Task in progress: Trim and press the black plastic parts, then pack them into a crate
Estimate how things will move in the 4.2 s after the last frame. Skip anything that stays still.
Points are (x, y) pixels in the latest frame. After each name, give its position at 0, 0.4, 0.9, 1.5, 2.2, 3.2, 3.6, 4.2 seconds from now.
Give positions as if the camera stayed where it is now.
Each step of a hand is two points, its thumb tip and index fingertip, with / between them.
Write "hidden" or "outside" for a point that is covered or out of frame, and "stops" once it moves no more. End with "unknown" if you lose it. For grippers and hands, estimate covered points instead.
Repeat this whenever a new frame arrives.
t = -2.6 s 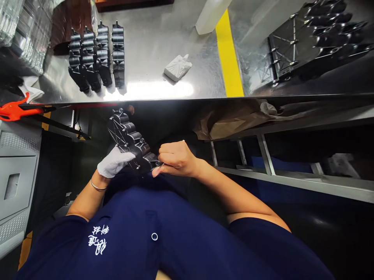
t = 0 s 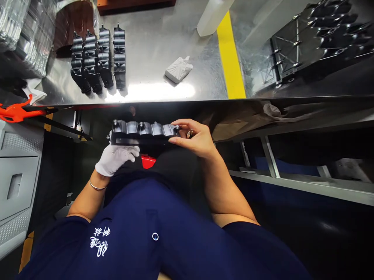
black plastic part: (144, 134) (126, 135) (131, 138) (131, 141) (137, 144) (147, 151) (126, 134) (129, 137)
slim metal trimming knife: (189, 134) (173, 138) (167, 141) (158, 155) (159, 137) (170, 147) (160, 133) (152, 137)
left hand: (131, 146)/(135, 142) (136, 141)/(131, 125) (130, 139)/(135, 130) (138, 155)/(140, 140) (133, 142)/(137, 135) (143, 147)/(148, 145) (121, 135)/(124, 127) (128, 139)/(133, 128)
right hand: (167, 141)/(169, 127) (156, 139)/(152, 136) (154, 135)/(158, 138) (148, 168)/(163, 158) (160, 138)/(161, 143) (168, 154)/(177, 157) (162, 133)/(162, 147) (150, 136)/(149, 143)

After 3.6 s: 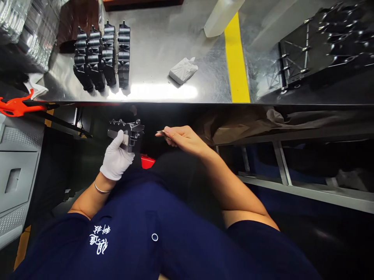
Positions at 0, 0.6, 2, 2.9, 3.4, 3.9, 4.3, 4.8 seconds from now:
black plastic part: (127, 133) (130, 137) (134, 141) (135, 150) (115, 136) (121, 138) stops
slim metal trimming knife: (162, 134) (154, 138) (159, 142) (166, 127) (153, 146) (164, 142) (171, 148) (171, 149)
left hand: (122, 134)/(125, 126) (129, 138)/(135, 128) (134, 140)/(139, 130) (136, 149)/(136, 136) (135, 146)/(123, 127) (136, 145)/(130, 133) (137, 144)/(135, 141) (138, 146)/(136, 139)
right hand: (164, 135)/(163, 148) (152, 137)/(150, 144) (159, 143)/(155, 148) (166, 123)/(160, 131) (152, 146)/(159, 158) (156, 138)/(158, 137) (157, 141)/(154, 145) (155, 141)/(153, 144)

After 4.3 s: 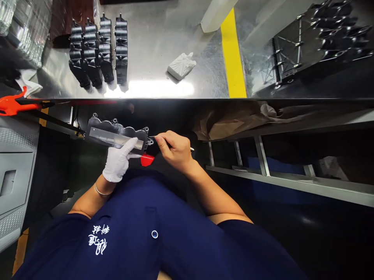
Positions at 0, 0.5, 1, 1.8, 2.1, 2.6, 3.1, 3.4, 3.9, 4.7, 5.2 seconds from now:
black plastic part: (119, 136) (119, 137) (118, 137) (133, 143) (133, 143) (133, 143) (145, 150) (146, 149) (144, 168) stops
slim metal trimming knife: (171, 144) (170, 145) (170, 145) (192, 138) (191, 139) (188, 141) (173, 152) (168, 148) (156, 153) stops
left hand: (137, 141)/(134, 138) (138, 143)/(135, 137) (139, 141)/(136, 136) (143, 147)/(145, 144) (144, 147)/(146, 145) (140, 143)/(143, 141) (138, 136)/(145, 143) (140, 145)/(141, 146) (151, 157)/(154, 156) (144, 150)/(139, 151) (146, 153)/(141, 153)
right hand: (157, 138)/(154, 141) (155, 137)/(153, 141) (154, 137)/(152, 141) (160, 155)/(166, 157) (156, 154)/(163, 155) (157, 160)/(167, 162) (154, 165)/(146, 148) (150, 158)/(149, 138) (153, 144)/(145, 141) (156, 157)/(144, 148) (156, 155)/(145, 152)

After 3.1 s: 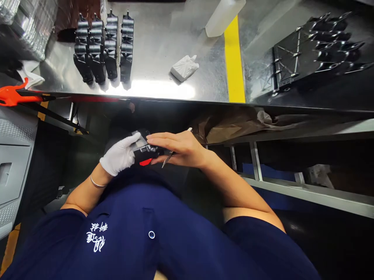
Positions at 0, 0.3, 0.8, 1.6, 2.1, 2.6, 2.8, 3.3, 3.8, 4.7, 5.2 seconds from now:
black plastic part: (146, 147) (147, 146) (145, 164) (143, 161) (145, 162) (145, 157) (145, 155) (146, 155) (147, 162) (146, 158) (148, 160)
slim metal trimming knife: (174, 150) (169, 146) (157, 151) (156, 151) (155, 150) (159, 140) (157, 144) (155, 144) (158, 155) (158, 150) (162, 156)
left hand: (139, 133)/(147, 140) (141, 141)/(142, 143) (152, 154)/(155, 153) (146, 146)/(140, 148) (147, 150)/(142, 149) (145, 146)/(140, 146) (144, 145)/(140, 143) (146, 146)/(141, 144) (149, 147)/(143, 148) (147, 143)/(141, 144) (149, 149)/(144, 148)
right hand: (154, 162)/(147, 145) (151, 155)/(151, 135) (154, 141)/(146, 139) (157, 154)/(146, 145) (157, 153)/(146, 149) (162, 139)/(159, 148) (157, 142)/(156, 150) (154, 142)/(155, 151) (158, 155)/(160, 164) (160, 149)/(161, 157) (160, 168)/(163, 163)

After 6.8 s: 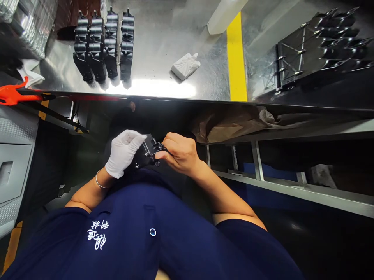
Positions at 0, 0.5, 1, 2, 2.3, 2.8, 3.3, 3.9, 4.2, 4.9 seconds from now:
black plastic part: (147, 152) (141, 152) (141, 152) (143, 150) (144, 150) (145, 149) (140, 126) (135, 38) (135, 42) (135, 42)
black plastic part: (306, 53) (306, 53) (306, 53) (306, 53) (306, 53) (306, 53) (306, 53) (306, 53) (322, 40) (148, 105)
slim metal trimming knife: (161, 148) (159, 139) (176, 143) (159, 146) (158, 147) (160, 149) (166, 140) hidden hidden (224, 114)
left hand: (146, 134)/(141, 139) (143, 126)/(138, 139) (144, 126)/(138, 140) (142, 129)/(138, 135) (144, 130)/(139, 135) (143, 129)/(138, 134) (124, 107)/(129, 111) (131, 119)/(130, 118) (134, 122)/(132, 122) (161, 93)/(169, 94)
right hand: (155, 156)/(166, 154) (163, 140)/(160, 144) (159, 140)/(157, 143) (159, 147)/(161, 156) (160, 151)/(163, 160) (154, 166)/(160, 156) (145, 139)/(150, 117) (133, 33)/(139, 26) outside (171, 119)/(171, 104)

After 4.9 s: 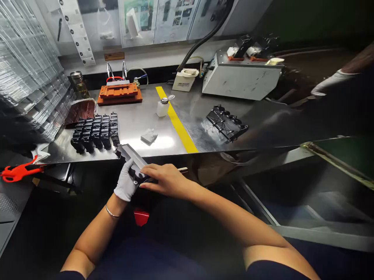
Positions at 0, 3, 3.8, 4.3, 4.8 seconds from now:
black plastic part: (132, 162) (146, 173) (144, 173) (138, 168) (132, 163)
slim metal trimming knife: (175, 171) hidden hidden (166, 152) (158, 138)
folded white cloth: (149, 137) (142, 144) (141, 155) (138, 149) (150, 139)
left hand: (133, 158)/(140, 158) (124, 160)/(139, 160) (125, 160)/(138, 159) unknown
right hand: (144, 177)/(141, 165) (143, 142)/(141, 135) (139, 160)/(137, 152) (138, 155)/(139, 147) (158, 139)/(157, 138)

